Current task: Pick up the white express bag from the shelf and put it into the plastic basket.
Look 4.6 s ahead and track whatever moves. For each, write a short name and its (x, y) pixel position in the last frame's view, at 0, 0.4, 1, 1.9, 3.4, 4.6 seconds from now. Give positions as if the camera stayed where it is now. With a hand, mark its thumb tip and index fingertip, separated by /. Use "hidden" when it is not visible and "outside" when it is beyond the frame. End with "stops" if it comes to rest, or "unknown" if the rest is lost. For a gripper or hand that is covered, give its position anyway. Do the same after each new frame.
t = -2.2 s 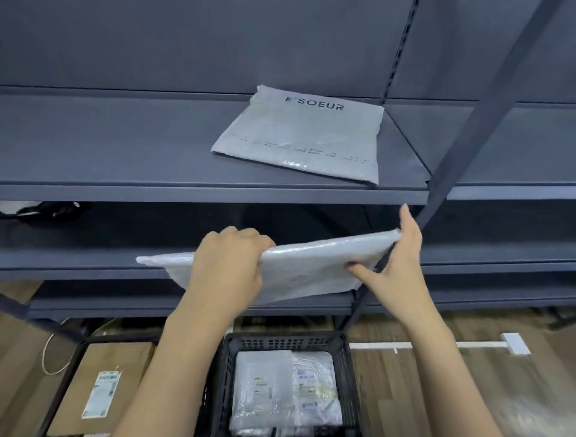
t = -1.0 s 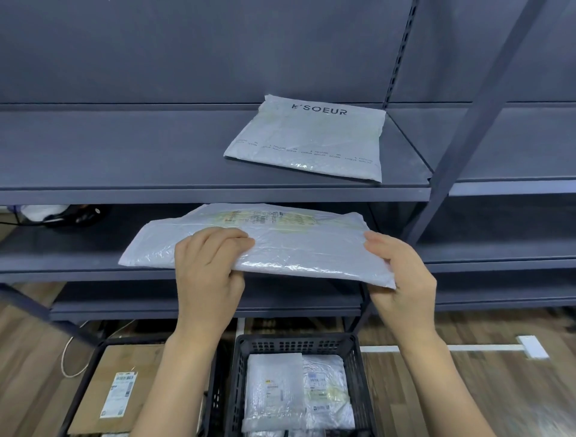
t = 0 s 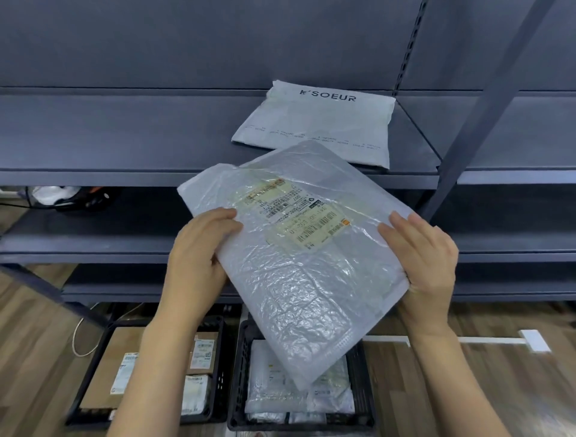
white bubble mailer with yellowish label: (301, 252) (310, 243) (303, 291) (283, 215) (281, 222) (315, 377)
left hand: (228, 247)/(240, 223) (219, 216)/(236, 201) (262, 237)/(287, 203) (227, 242)/(230, 230) (267, 293)/(212, 230) (309, 414)/(286, 371)
right hand: (386, 240)/(384, 224) (383, 219)/(380, 203) (348, 220)/(340, 201) (362, 246)/(396, 208) (312, 294)/(342, 246) (332, 419)/(347, 383)

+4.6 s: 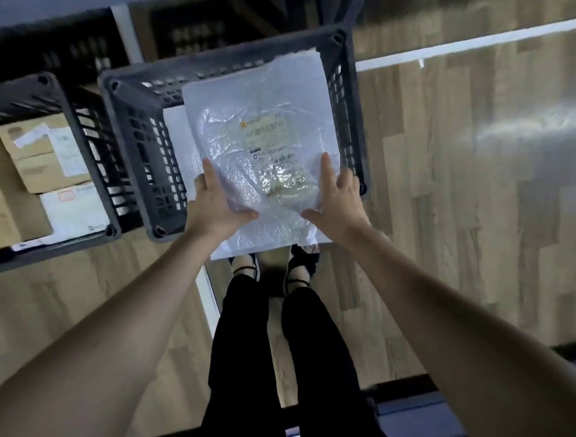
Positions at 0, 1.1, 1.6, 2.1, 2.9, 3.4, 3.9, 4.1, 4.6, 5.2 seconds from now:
white bubble mailer with yellowish label: (265, 153) (281, 145) (281, 145) (282, 144) (280, 126) stops
left hand: (263, 212)/(207, 155) (277, 171)/(264, 122) (265, 174)/(257, 129) (267, 165)/(258, 129) (234, 160)/(239, 117) unknown
right hand: (303, 209)/(328, 151) (298, 167)/(294, 120) (306, 173)/(303, 129) (298, 159)/(302, 129) (312, 148)/(303, 103) outside unknown

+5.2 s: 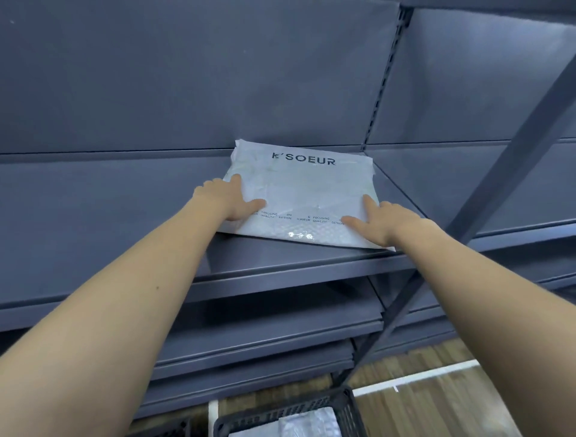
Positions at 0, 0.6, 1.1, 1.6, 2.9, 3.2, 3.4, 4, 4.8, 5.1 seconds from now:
white K'SOEUR express bag: (304, 196) (304, 208) (328, 263) (333, 349) outside outside outside (365, 430) (425, 376) (424, 380)
left hand: (262, 202)/(235, 182) (259, 212)/(214, 182) (258, 318)/(217, 284) (248, 424)/(194, 360) outside (227, 422)/outside (247, 406)/(308, 418) (299, 384)/(333, 368) (318, 383)/(308, 313) (381, 377)/(350, 310)
right hand: (342, 216)/(364, 196) (348, 234)/(370, 207) (405, 325)/(475, 270) (454, 425)/(442, 349) outside unknown

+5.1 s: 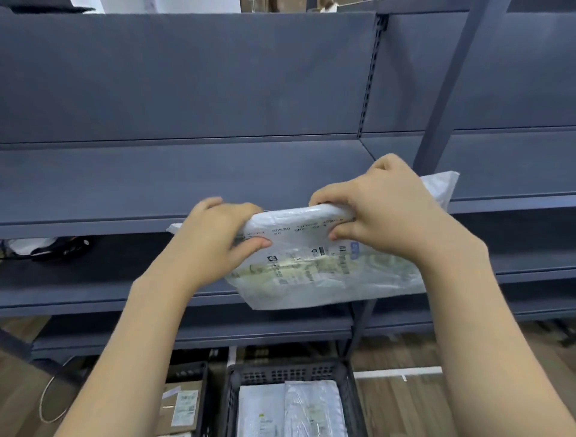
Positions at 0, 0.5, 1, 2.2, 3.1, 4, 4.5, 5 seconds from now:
white K'SOEUR express bag: (315, 252) (312, 211) (308, 206) (285, 432) (274, 427) stops
left hand: (277, 236)/(269, 205) (232, 242)/(233, 234) (261, 271)/(196, 206) outside/(228, 436) outside/(243, 415) outside/(265, 411) outside/(256, 398) outside/(258, 417)
right hand: (318, 224)/(308, 203) (334, 260)/(401, 196) (341, 278)/(407, 205) outside/(331, 400) (293, 436)/(306, 400) outside/(291, 410) outside/(285, 391) outside/(282, 414)

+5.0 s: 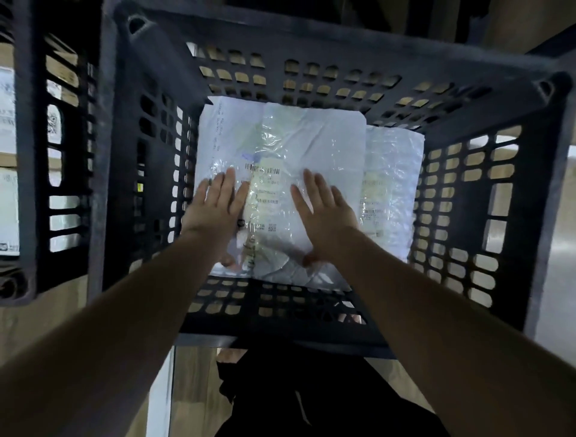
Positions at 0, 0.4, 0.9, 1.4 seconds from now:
left hand: (244, 254)/(240, 173) (238, 250)/(232, 181) (226, 252)/(226, 186) (251, 234)/(259, 169)
right hand: (315, 235)/(297, 178) (320, 232)/(305, 184) (308, 245)/(317, 190) (307, 226)/(317, 158)

